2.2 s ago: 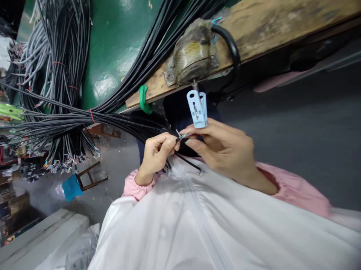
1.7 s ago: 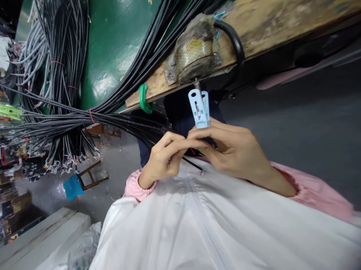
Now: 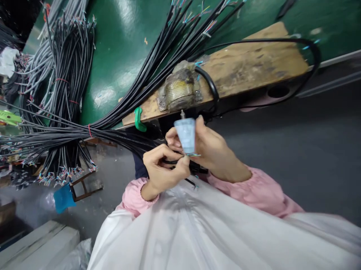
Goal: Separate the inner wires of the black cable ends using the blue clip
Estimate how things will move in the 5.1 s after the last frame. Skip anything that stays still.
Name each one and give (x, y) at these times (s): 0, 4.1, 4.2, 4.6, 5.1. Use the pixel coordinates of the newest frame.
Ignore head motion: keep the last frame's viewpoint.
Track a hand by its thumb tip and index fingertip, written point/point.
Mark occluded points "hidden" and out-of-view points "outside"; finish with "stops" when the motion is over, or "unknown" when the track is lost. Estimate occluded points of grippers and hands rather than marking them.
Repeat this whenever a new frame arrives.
black cable bundle with red tie: (90, 131) hidden hidden (50, 121) (77, 121)
light blue clip: (186, 136) (182, 143) stops
right hand: (194, 114)/(172, 142) (138, 236)/(126, 219) (138, 217)/(129, 209) (149, 200)/(144, 200) (164, 169)/(166, 173)

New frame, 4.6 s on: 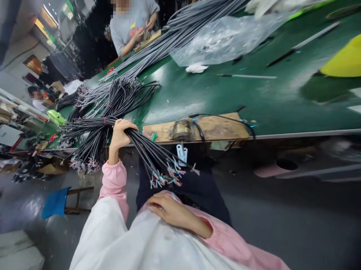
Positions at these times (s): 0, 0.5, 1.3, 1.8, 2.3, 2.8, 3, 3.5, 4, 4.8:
black cable bundle with red tie: (105, 121) (114, 129) (122, 135) (122, 136) (124, 135) stops
left hand: (134, 134)/(138, 134) (148, 173)/(160, 174) (183, 188)/(185, 187) (179, 176)/(177, 173) (178, 177)/(176, 181) (179, 184)/(182, 172) (180, 186)/(183, 177) (180, 185)/(180, 184) (174, 184)/(179, 190) (183, 174)/(178, 177)
right hand: (149, 206)/(144, 208) (167, 190)/(169, 195) (189, 173)/(189, 178) (179, 171)/(180, 176) (181, 171)/(177, 173) (179, 172)/(177, 177) (179, 171)/(178, 177) (182, 177)/(180, 183) (187, 171)/(182, 176) (186, 147)/(184, 159)

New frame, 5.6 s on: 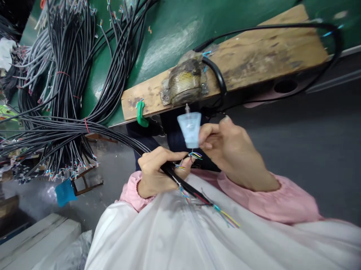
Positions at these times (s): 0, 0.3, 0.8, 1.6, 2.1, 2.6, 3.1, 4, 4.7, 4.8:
left hand: (197, 157)/(188, 159) (199, 169)/(188, 165) (191, 179)/(182, 172) (186, 182)/(176, 174) (188, 175)/(180, 167) (180, 179)/(196, 168) (178, 178)/(184, 175) (195, 179)/(180, 175) (208, 151)/(189, 159) (209, 151)/(189, 158)
right hand: (222, 119)/(201, 147) (197, 163)/(194, 164) (204, 156)/(199, 159) (188, 161)/(185, 167) (187, 165)/(184, 170) (181, 166)/(183, 171) (183, 168)/(178, 175) (186, 164)/(185, 172) (206, 115)/(181, 137) (205, 114)/(178, 136)

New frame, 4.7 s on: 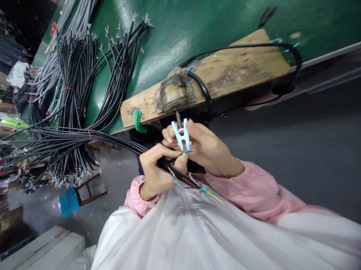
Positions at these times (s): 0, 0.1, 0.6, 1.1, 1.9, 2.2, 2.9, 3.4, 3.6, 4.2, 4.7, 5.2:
left hand: (199, 154)/(184, 162) (200, 154)/(185, 161) (198, 170)/(188, 166) (175, 186)/(179, 171) (175, 176)/(171, 166) (175, 174)/(175, 168) (180, 173)/(175, 169) (187, 164)/(180, 165) (187, 165)/(180, 164) (191, 169)/(189, 163) (186, 173)/(181, 159) (175, 183)/(177, 178)
right hand: (190, 122)/(176, 142) (190, 122)/(173, 141) (199, 149)/(192, 157) (191, 152)/(192, 160) (183, 167)/(183, 171) (184, 165)/(184, 173) (178, 171)/(179, 164) (188, 160)/(183, 170) (188, 158)/(185, 168) (194, 158)/(191, 165) (184, 161)/(180, 167) (182, 158)/(175, 162)

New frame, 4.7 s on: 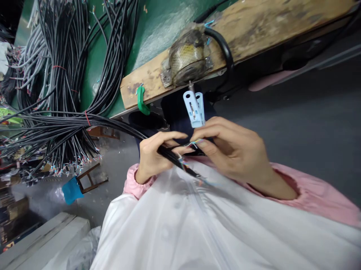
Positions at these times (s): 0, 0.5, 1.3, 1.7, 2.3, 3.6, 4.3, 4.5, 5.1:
left hand: (196, 152)/(189, 138) (182, 163)/(183, 159) (202, 161)/(185, 156) (212, 133)/(187, 145) (214, 141)/(195, 143) (186, 151)/(182, 150) (183, 143)/(180, 150) (182, 143)/(179, 150) (191, 148)/(182, 144)
right hand: (193, 139)/(189, 146) (191, 137)/(182, 141) (206, 116)/(200, 125) (192, 89)/(177, 113) (218, 102)/(194, 120) (187, 140)/(188, 147) (186, 139)/(184, 147) (181, 139)/(182, 145) (181, 140)/(182, 143)

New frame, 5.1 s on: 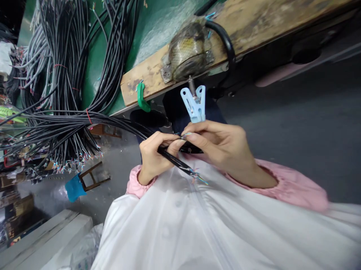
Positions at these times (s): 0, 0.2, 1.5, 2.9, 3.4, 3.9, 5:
left hand: (191, 143)/(181, 140) (188, 145)/(188, 134) (210, 150)/(186, 151) (195, 150)/(192, 142) (178, 146)/(193, 135) (193, 144)/(193, 142) (185, 148)/(190, 149)
right hand: (180, 136)/(182, 139) (181, 138)/(186, 142) (198, 114)/(196, 125) (197, 139)/(207, 145) (190, 147)/(195, 144) (191, 140)/(193, 146) (198, 131)/(201, 143)

